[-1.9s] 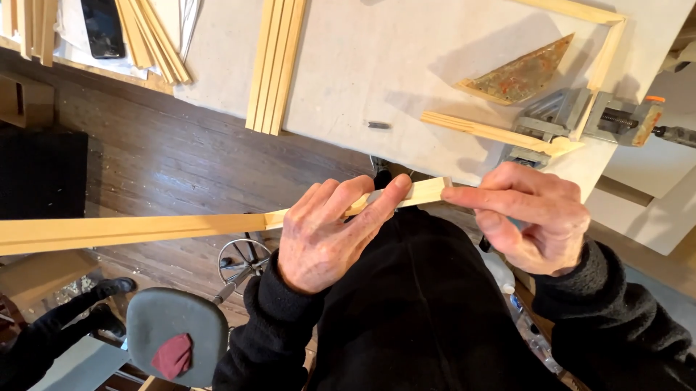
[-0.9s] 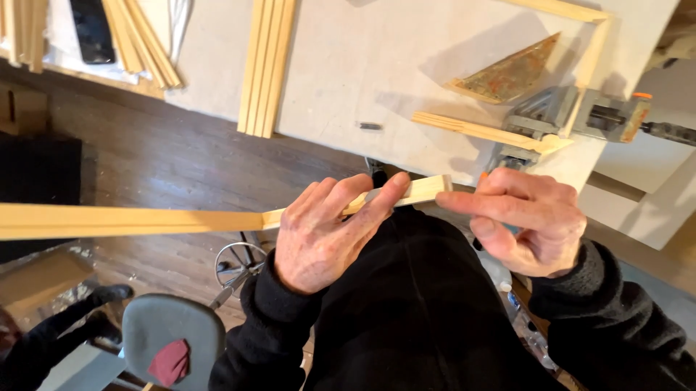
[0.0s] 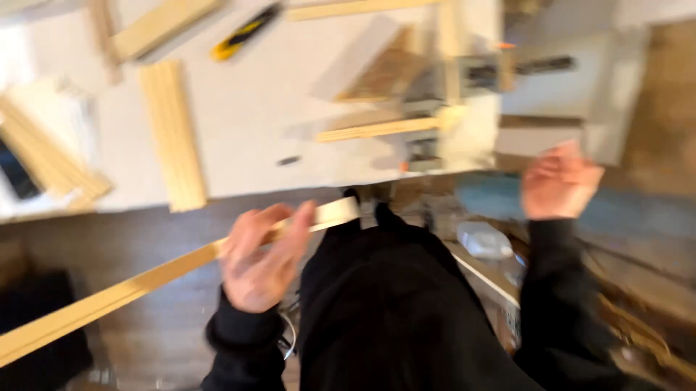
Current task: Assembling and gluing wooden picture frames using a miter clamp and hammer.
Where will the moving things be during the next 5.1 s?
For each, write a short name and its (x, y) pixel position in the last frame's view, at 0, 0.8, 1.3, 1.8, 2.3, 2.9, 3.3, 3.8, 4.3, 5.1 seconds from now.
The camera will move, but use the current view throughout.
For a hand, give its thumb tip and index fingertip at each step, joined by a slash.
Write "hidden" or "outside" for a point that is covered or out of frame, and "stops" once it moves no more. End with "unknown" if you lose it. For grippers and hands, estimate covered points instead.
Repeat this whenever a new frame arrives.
L-shaped wooden frame half: (163, 274) (241, 237) (340, 212) (289, 132) (317, 133) (343, 118) (343, 118) (343, 118) (343, 118) (311, 131)
L-shaped wooden frame half: (402, 3) (402, 3) (402, 3) (402, 3) (402, 3) (402, 3) outside outside outside outside
rusty triangular plate: (386, 72) (386, 72) (386, 72) (386, 72) (386, 72) (386, 72) (388, 67) (433, 71) (430, 83) (417, 94)
left hand: (310, 219)/(310, 205) (343, 216)/(356, 191) (210, 178)/(212, 90) (231, 30)/(257, 17) (288, 82)/(278, 66) (325, 81)/(304, 51) (369, 83)/(373, 60) (413, 80)/(417, 52) (412, 87)/(418, 62) (346, 146)/(362, 127)
right hand: (602, 162)/(565, 152) (474, 191)/(467, 182) (457, 207)/(461, 190) (398, 137)/(382, 102) (391, 132)/(374, 99) (474, 80)/(486, 57) (451, 65)/(466, 17) (446, 65)/(465, 22) (452, 61)/(464, 20) (429, 117)/(401, 75)

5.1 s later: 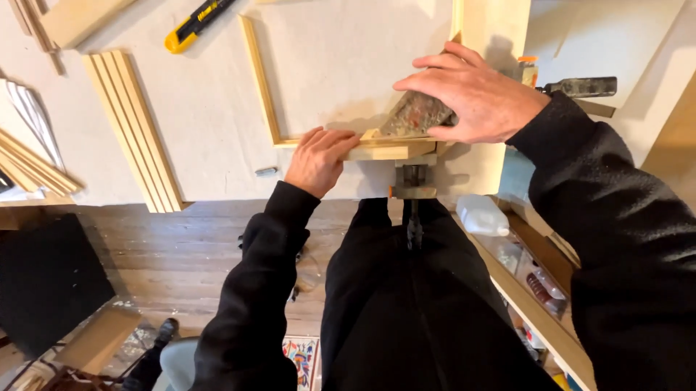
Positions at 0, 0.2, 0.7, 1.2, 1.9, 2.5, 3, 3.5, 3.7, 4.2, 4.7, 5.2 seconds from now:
L-shaped wooden frame half: (294, 142) (291, 139) (305, 138) (317, 136) (325, 127) (321, 129) (318, 130) (319, 130) (319, 127) (307, 135) (312, 127) (315, 127)
L-shaped wooden frame half: (457, 16) (457, 16) (457, 16) (457, 16) (457, 16) (457, 16) (457, 16) (457, 16) (457, 16) (457, 16) (439, 5) (444, 0)
rusty triangular plate: (416, 115) (411, 121) (423, 118) (424, 107) (442, 82) (440, 84) (440, 84) (443, 80) (448, 77) (435, 78) (426, 75) (428, 76)
left hand: (336, 153)/(355, 135) (337, 160)/(356, 137) (343, 159)/(358, 144) (384, 155)/(412, 143) (412, 149)/(425, 136) (413, 150)/(424, 137) (413, 150)/(425, 136) (415, 151)/(427, 136) (417, 150)/(430, 134) (432, 158)/(451, 121) (430, 151)/(445, 110) (433, 151)/(444, 118)
right hand: (430, 137)/(401, 85) (425, 138)/(395, 92) (434, 132)/(415, 90) (425, 120)/(413, 81) (406, 240)/(428, 222) (416, 238)/(422, 226) (424, 232)/(406, 235) (431, 231)/(407, 229) (435, 225)/(406, 229) outside outside outside/(488, 0)

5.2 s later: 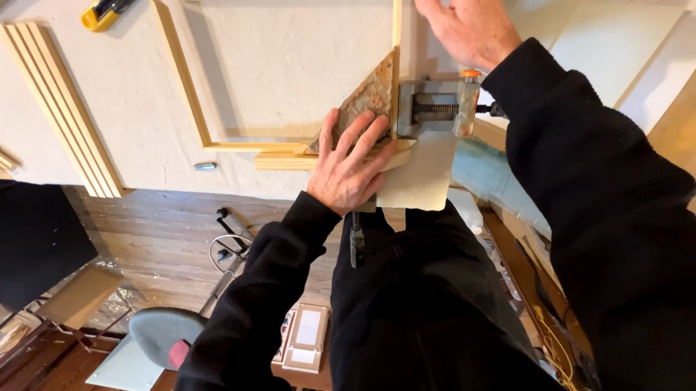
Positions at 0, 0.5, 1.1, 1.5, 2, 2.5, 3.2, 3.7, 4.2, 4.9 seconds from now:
L-shaped wooden frame half: (245, 147) (246, 148) (243, 145) (243, 145) (235, 144) (237, 147) (234, 151) (237, 143) (206, 149) (176, 114)
L-shaped wooden frame half: (397, 16) outside outside stops
rusty triangular plate: (371, 100) (368, 96) (369, 91) (373, 93) (362, 90) (366, 93) (363, 95) (369, 94) (382, 95) (370, 83)
black clamp screw handle: (497, 110) (497, 110) (497, 110) (524, 106) (511, 101) (514, 102) (491, 103) (496, 112) (512, 126) hidden
left hand: (380, 175)/(390, 143) (383, 171)/(390, 144) (380, 167)/(388, 140) (381, 167)/(388, 142) (379, 171)/(384, 144) (377, 171)/(384, 144) (376, 168)/(381, 143) (373, 170)/(380, 143) (373, 171)/(384, 142) (365, 163)/(381, 129)
right hand: outside/(446, 20) (418, 12)/outside (496, 128)/(512, 73) (522, 103)/(510, 110) (521, 90)/(510, 106) (526, 102)/(524, 111) (480, 117)/(502, 96) (485, 123)/(513, 127) (370, 240)/(329, 243) (324, 184)/(387, 168)

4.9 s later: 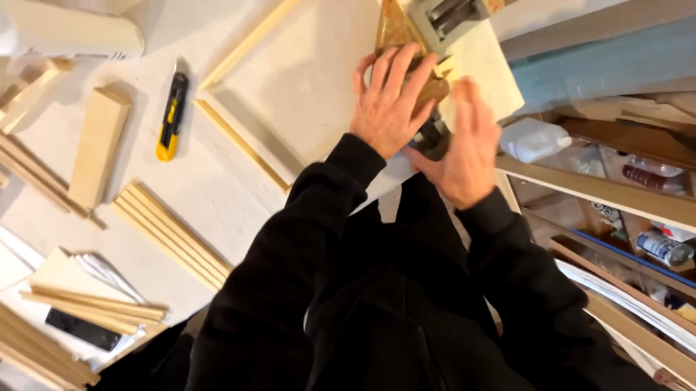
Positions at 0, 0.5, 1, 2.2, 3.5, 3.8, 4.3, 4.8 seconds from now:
L-shaped wooden frame half: (266, 168) (263, 160) (268, 156) (297, 140) (332, 174) (336, 174) stops
rusty triangular plate: (396, 35) (407, 56) (407, 56) (407, 56) (390, 41) stops
black clamp screw handle: hidden hidden hidden hidden hidden (497, 164) (497, 164) (486, 189)
left hand: (435, 103)/(433, 61) (346, 152)/(351, 136) (350, 150)/(354, 135) (385, 129)/(399, 92) (404, 135)/(432, 87) stops
right hand: (410, 151)/(461, 89) (415, 148)/(460, 82) (420, 143)/(449, 87) (414, 124)/(452, 68) (446, 117)/(466, 74) (452, 75)/(466, 61) (471, 112)/(482, 75) (472, 215)/(486, 184)

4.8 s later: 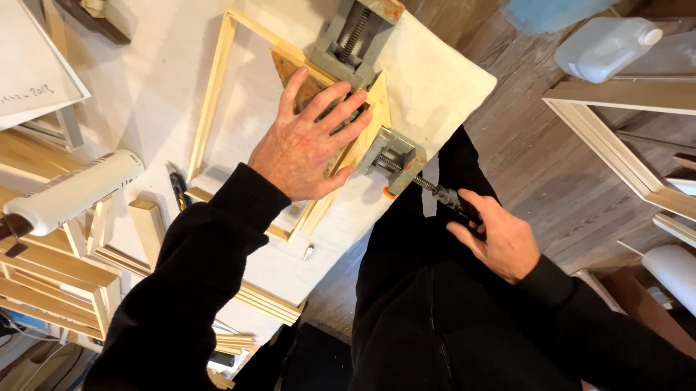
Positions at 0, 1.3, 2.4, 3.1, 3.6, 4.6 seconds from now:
L-shaped wooden frame half: (300, 220) (311, 230) (296, 207) stops
rusty triangular plate: (304, 85) (300, 94) (323, 108) stops
left hand: (352, 172)/(367, 113) (362, 172)/(367, 115) (424, 238)/(419, 183) outside/(272, 337) (317, 368)/(287, 334) (311, 224)/(298, 217)
right hand: (453, 228)/(464, 192) (437, 203)/(450, 205) (556, 101)/(460, 115) outside/(293, 373) outside/(272, 379) (363, 259)/(362, 256)

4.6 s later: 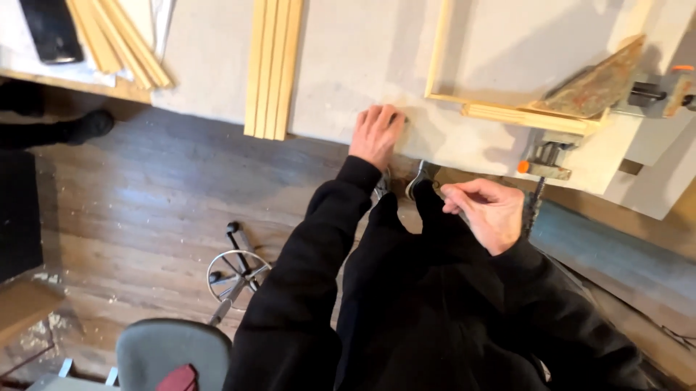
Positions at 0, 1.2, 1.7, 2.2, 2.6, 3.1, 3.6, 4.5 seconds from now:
small strip of metal brads: hidden (413, 219) (437, 221) (415, 165) (400, 127) stops
tiny metal brad piece: hidden hidden (449, 222) (484, 179) (521, 189) hidden hidden hidden
left hand: (391, 130)/(400, 114) (424, 229)/(427, 225) (436, 223)/(442, 225) (388, 129)/(391, 113) (485, 181)/(489, 166) (597, 161)/(602, 153) (584, 148)/(589, 144) (588, 143)/(593, 141)
right hand: (451, 190)/(448, 188) (435, 228)/(434, 216) (453, 226)/(460, 218) (493, 180)/(484, 184) (535, 193)/(527, 192) (684, 83)/(676, 60) unknown

